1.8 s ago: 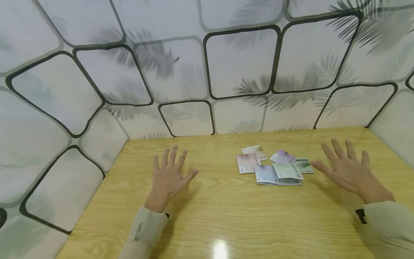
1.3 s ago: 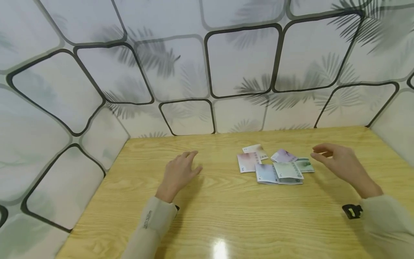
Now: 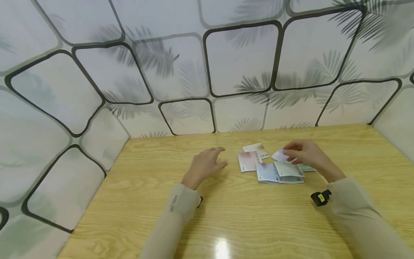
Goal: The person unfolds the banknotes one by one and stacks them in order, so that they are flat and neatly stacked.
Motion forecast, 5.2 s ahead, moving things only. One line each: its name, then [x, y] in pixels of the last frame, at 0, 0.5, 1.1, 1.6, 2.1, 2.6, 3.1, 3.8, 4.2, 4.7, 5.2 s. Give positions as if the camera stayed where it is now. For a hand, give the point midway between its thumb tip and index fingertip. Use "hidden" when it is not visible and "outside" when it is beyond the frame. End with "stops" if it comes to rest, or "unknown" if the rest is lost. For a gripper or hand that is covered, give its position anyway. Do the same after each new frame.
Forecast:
pink 100 banknote: [248, 161] [248, 161] [248, 161] [248, 161] [252, 161] [252, 161] [251, 158] [251, 150] stops
left hand: [226, 156] [231, 156] [236, 156] [242, 157] [249, 159] [251, 162] [245, 153] [242, 143] [242, 141] [233, 140] [229, 142]
right hand: [282, 151] [275, 151] [270, 152] [266, 155] [263, 156] [263, 158] [263, 159] [265, 152] [269, 149] [270, 145] [273, 143]

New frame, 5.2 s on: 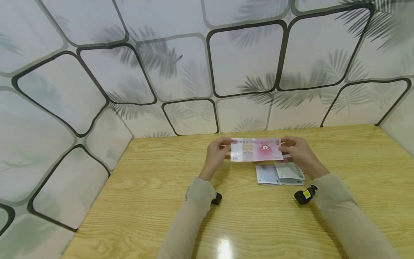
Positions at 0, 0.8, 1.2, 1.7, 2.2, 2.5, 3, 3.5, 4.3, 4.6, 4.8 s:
pink 100 banknote: [256, 150] [254, 150] [252, 151] [250, 155] [248, 160] [248, 165] [245, 173] [241, 180] [228, 188] [225, 189] [224, 190]
left hand: [232, 143] [232, 148] [230, 150] [228, 153] [224, 157] [222, 160] [221, 167] [219, 174] [209, 180] [206, 180] [204, 179]
right hand: [277, 144] [274, 146] [274, 148] [274, 152] [272, 157] [271, 161] [269, 170] [264, 179] [252, 188] stops

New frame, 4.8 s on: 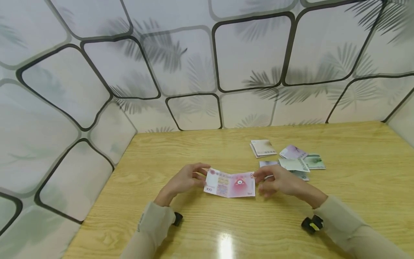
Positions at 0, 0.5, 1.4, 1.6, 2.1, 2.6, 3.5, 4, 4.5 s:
left hand: [208, 174] [207, 166] [222, 152] [224, 151] [232, 149] [240, 150] [263, 153] [276, 156] [287, 164]
right hand: [255, 182] [266, 165] [284, 146] [286, 145] [293, 145] [302, 149] [312, 158] [311, 162] [308, 164]

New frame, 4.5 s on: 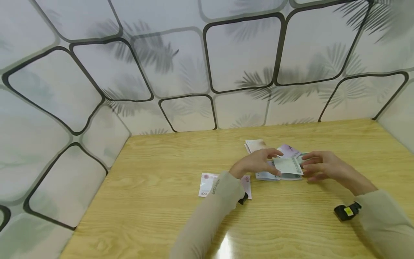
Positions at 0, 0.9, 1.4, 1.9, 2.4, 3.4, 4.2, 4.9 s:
teal 50 banknote: [288, 168] [289, 167] [290, 163] [291, 159] [284, 154] [276, 153] [270, 154] [263, 157]
left hand: [281, 163] [286, 166] [285, 154] [273, 146] [261, 145] [250, 149] [244, 148] [237, 149]
right hand: [301, 162] [300, 164] [300, 161] [308, 155] [305, 153] [297, 151] [292, 153] [284, 159]

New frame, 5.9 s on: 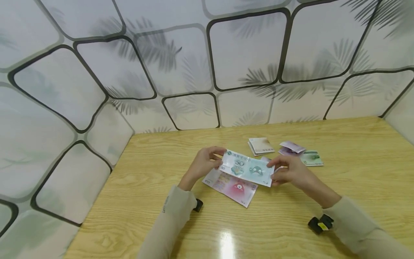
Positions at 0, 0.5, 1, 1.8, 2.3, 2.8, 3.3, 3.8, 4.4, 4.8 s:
teal 50 banknote: [246, 168] [238, 174] [233, 179] [231, 183] [231, 181] [230, 183] [235, 184] stops
left hand: [224, 157] [218, 160] [215, 163] [212, 172] [208, 176] [207, 175] [212, 164] [223, 154] [231, 149] [234, 148]
right hand: [267, 172] [261, 179] [256, 187] [254, 189] [253, 181] [253, 179] [266, 160] [273, 152] [275, 148] [275, 147]

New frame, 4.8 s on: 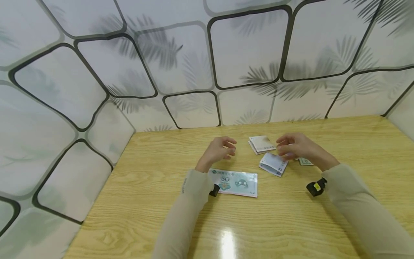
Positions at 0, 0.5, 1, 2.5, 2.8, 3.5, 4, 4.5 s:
brown 20 banknote: [262, 144] [262, 144] [262, 144] [261, 141] [262, 138] [256, 136] stops
left hand: [235, 147] [240, 145] [245, 145] [252, 142] [251, 137] [251, 134] [252, 136] [248, 136]
right hand: [276, 146] [276, 143] [274, 142] [271, 142] [270, 137] [264, 133] [260, 131] [264, 130]

